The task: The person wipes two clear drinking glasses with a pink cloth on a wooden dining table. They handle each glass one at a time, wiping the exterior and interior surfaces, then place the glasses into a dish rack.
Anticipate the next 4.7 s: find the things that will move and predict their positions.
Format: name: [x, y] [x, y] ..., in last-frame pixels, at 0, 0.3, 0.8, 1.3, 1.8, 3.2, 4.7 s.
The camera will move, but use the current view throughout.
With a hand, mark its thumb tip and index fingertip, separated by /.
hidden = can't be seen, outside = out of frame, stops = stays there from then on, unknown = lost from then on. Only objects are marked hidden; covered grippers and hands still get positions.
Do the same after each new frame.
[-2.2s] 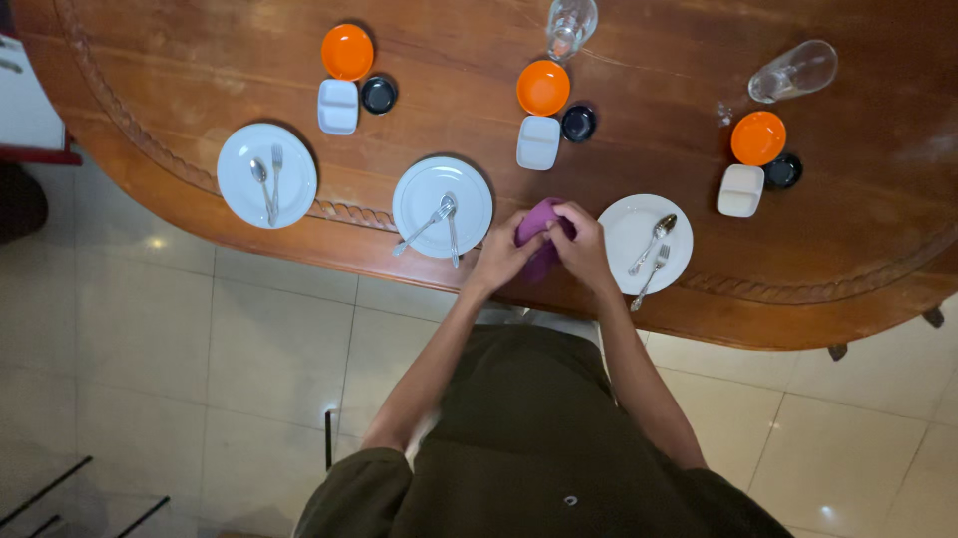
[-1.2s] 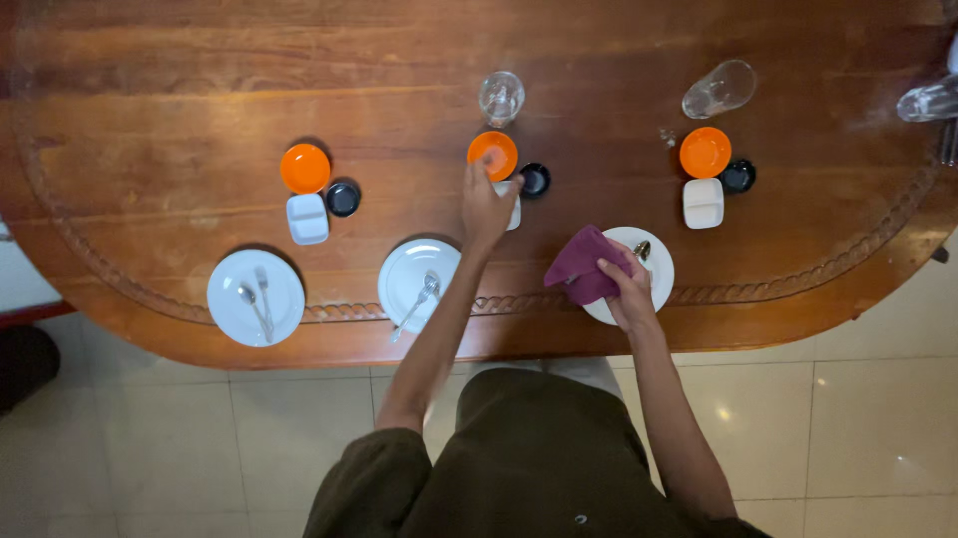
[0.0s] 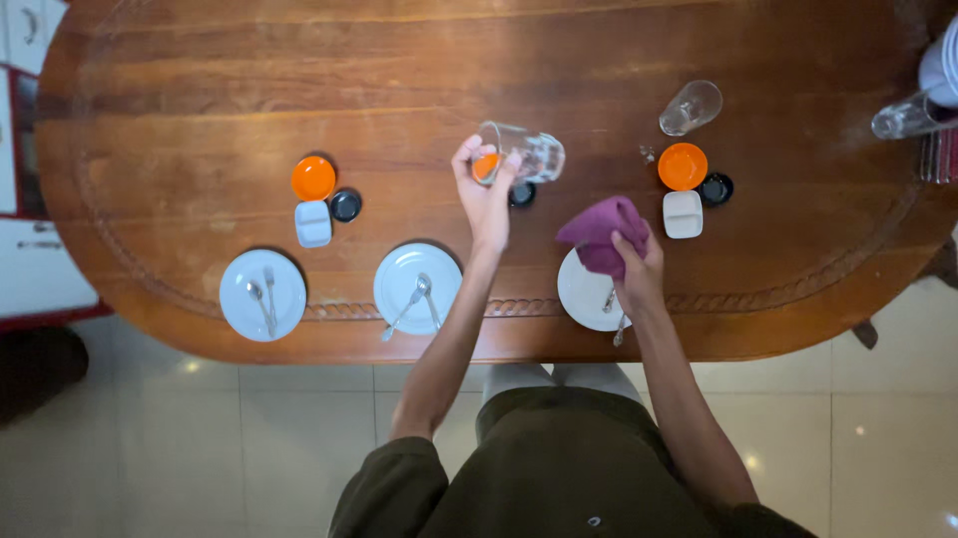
pink cloth: [605, 233] [610, 219] [634, 279] [642, 248] [589, 287] [534, 301] [567, 260]
clear drinking glass: [521, 154] [547, 211] [564, 242] [583, 261] [524, 250] [493, 281] [529, 266]
left hand: [513, 160]/[477, 139] [537, 233]/[502, 206] [572, 279]/[526, 266] [592, 299]/[547, 283] [523, 288]/[483, 272] [477, 321]/[444, 301] [516, 298]/[482, 279]
right hand: [617, 235]/[624, 212] [634, 219]/[624, 191] [654, 289]/[641, 254] [667, 260]/[642, 230] [608, 299]/[594, 267] [549, 307]/[539, 271] [593, 264]/[579, 230]

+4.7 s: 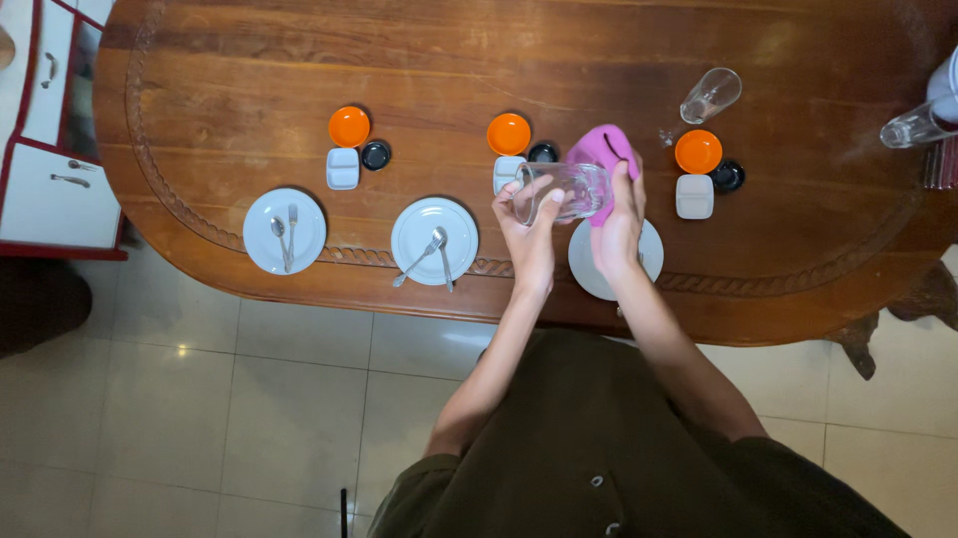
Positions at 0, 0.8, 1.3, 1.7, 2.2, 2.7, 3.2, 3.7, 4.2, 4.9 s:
pink cloth: [605, 164] [596, 193] [579, 185] [573, 215] [604, 180] [560, 225] [554, 196] [556, 225] [564, 202] [603, 183]
clear drinking glass: [561, 193] [560, 185] [571, 224] [551, 187] [579, 217] [542, 198] [538, 219] [538, 202] [540, 218] [565, 212]
left hand: [555, 196]/[522, 186] [540, 172]/[542, 170] [540, 186]/[556, 193] [514, 154]/[528, 168] [549, 195]/[552, 186] [511, 187]/[511, 176] [521, 202]/[514, 186] [523, 189]/[501, 171] [522, 211]/[511, 179] [565, 216]/[539, 174]
right hand: [630, 164]/[618, 139] [593, 212]/[593, 175] [575, 198]/[567, 157] [567, 239]/[562, 202] [599, 194]/[604, 146] [555, 245]/[555, 200] [551, 217]/[554, 166] [553, 245]/[561, 195] [561, 228]/[574, 172] [597, 208]/[616, 149]

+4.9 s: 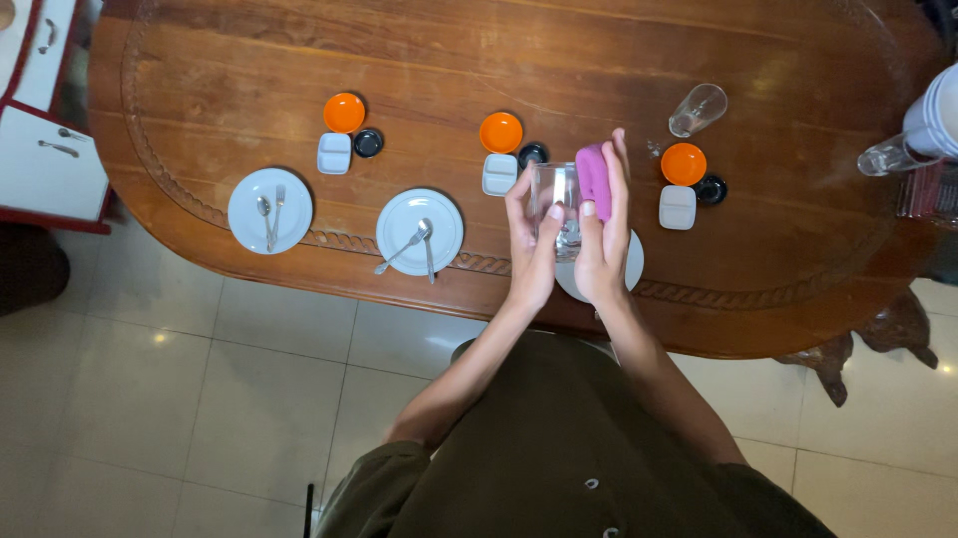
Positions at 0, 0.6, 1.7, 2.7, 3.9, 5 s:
pink cloth: [594, 179] [572, 210] [580, 180] [606, 190] [588, 208] [574, 230]
clear drinking glass: [557, 208] [555, 187] [552, 204] [569, 204] [559, 205] [558, 202]
left hand: [557, 211]/[534, 169] [544, 190]/[527, 155] [547, 202]/[534, 165] [552, 204]/[552, 167] [533, 204]/[531, 173] [527, 204]/[526, 173]
right hand: [587, 202]/[608, 147] [567, 231]/[583, 185] [573, 204]/[587, 152] [596, 209]/[607, 165] [581, 229]/[592, 186] [558, 259]/[566, 220]

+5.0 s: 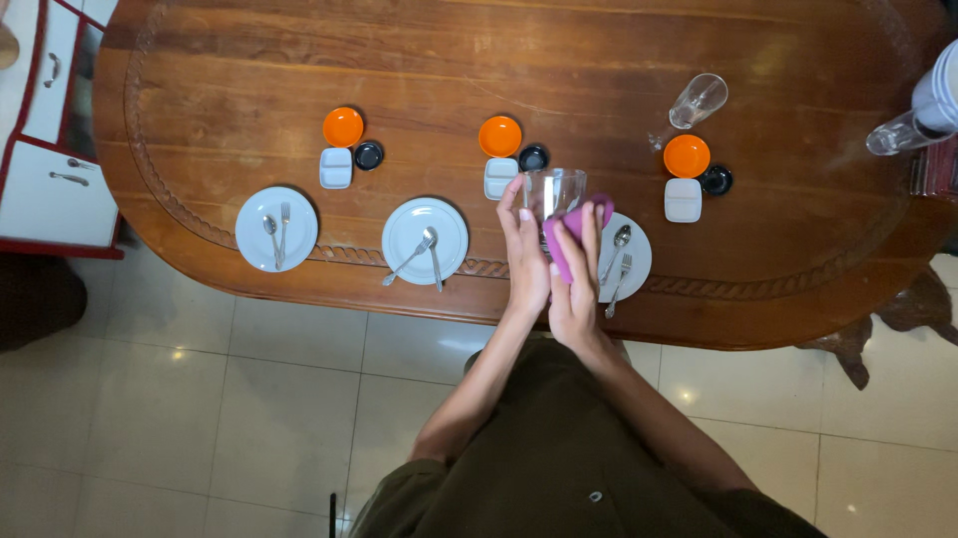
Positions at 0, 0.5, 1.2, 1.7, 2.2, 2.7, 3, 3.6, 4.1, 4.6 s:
pink cloth: [569, 233] [591, 205] [552, 236] [567, 191] [555, 228] [585, 196] [573, 200] [548, 222] [558, 203] [561, 229]
clear drinking glass: [552, 206] [563, 228] [544, 211] [547, 225] [540, 194] [554, 216] [542, 215] [530, 208] [536, 222] [552, 214]
left hand: [521, 211]/[518, 179] [559, 232]/[541, 195] [522, 231]/[522, 191] [536, 230]/[527, 190] [514, 201]/[507, 161] [543, 220]/[529, 182] [545, 223]/[509, 179] [531, 219]/[499, 180] [499, 223]/[506, 186] [527, 221]/[521, 187]
right hand: [555, 263]/[561, 224] [585, 220]/[590, 182] [545, 270]/[544, 230] [569, 213]/[564, 172] [538, 255]/[554, 206] [582, 218]/[592, 170] [557, 222]/[583, 169] [544, 238]/[553, 196] [564, 228]/[567, 177] [557, 253]/[561, 213]

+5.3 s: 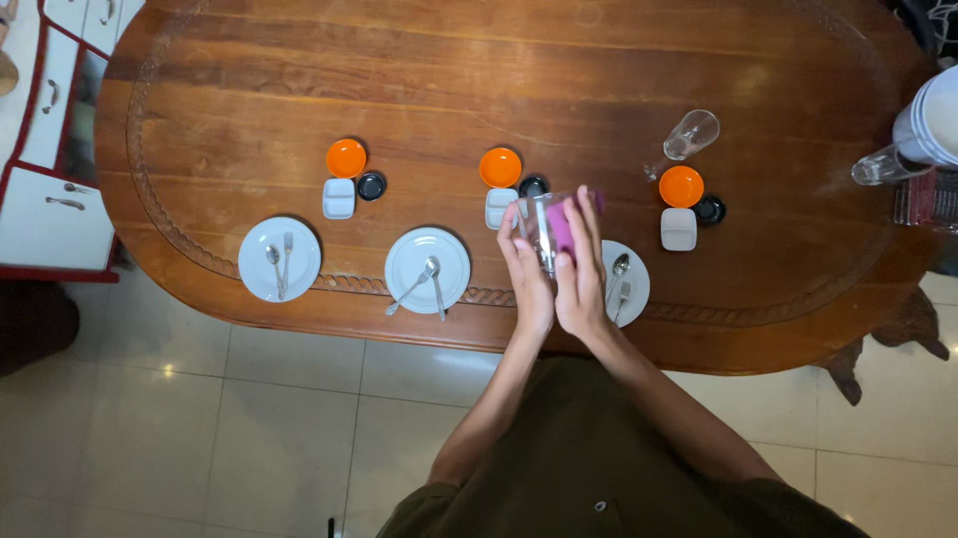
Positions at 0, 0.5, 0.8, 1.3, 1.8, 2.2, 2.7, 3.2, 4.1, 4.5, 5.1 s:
pink cloth: [563, 224] [589, 225] [618, 182] [606, 210] [631, 206] [645, 200] [628, 218] [642, 203] [636, 200] [615, 217] [634, 223]
clear drinking glass: [545, 232] [574, 213] [588, 222] [584, 206] [608, 215] [615, 222] [602, 209] [609, 231] [599, 221] [587, 212] [601, 207]
left hand: [516, 239]/[513, 207] [564, 220]/[543, 189] [595, 227]/[564, 193] [560, 212]/[550, 184] [602, 217]/[577, 189] [592, 222]/[579, 193] [591, 216]/[565, 188] [598, 229]/[576, 198] [610, 227]/[569, 187] [582, 218]/[549, 185] [613, 221]/[572, 185]
right hand: [562, 252]/[572, 203] [588, 248]/[596, 206] [622, 201]/[627, 155] [602, 237]/[611, 189] [629, 226]/[633, 183] [642, 220]/[652, 174] [628, 239]/[631, 197] [633, 220]/[647, 174] [629, 214]/[643, 166] [600, 243]/[625, 187] [621, 244]/[649, 188]

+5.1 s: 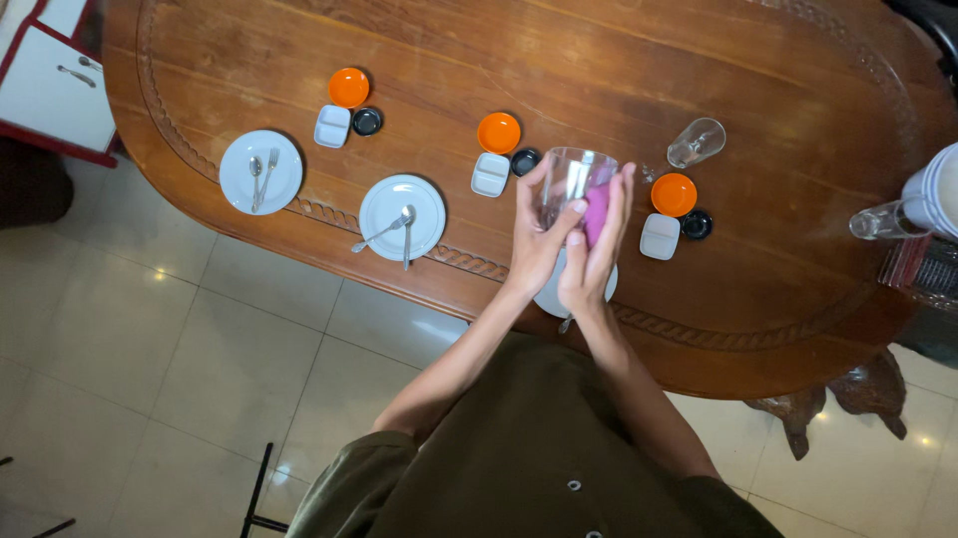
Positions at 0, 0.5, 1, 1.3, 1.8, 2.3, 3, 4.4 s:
pink cloth: [597, 211] [596, 190] [582, 201] [600, 167] [610, 182] [573, 205] [556, 222] [587, 193]
clear drinking glass: [573, 190] [571, 200] [571, 191] [576, 211] [574, 202] [532, 180] [530, 178] [574, 148]
left hand: [580, 206]/[551, 161] [561, 201]/[542, 169] [560, 207]/[541, 165] [577, 219]/[557, 172] [582, 230]/[544, 151] [523, 176]/[462, 138] [514, 164]/[492, 138] [582, 127]/[559, 98]
right hand: [579, 229]/[621, 179] [587, 216]/[620, 160] [579, 226]/[592, 182] [609, 182]/[599, 141] [632, 176]/[625, 168] [571, 232]/[589, 192] [551, 261]/[563, 207] [582, 226]/[580, 195]

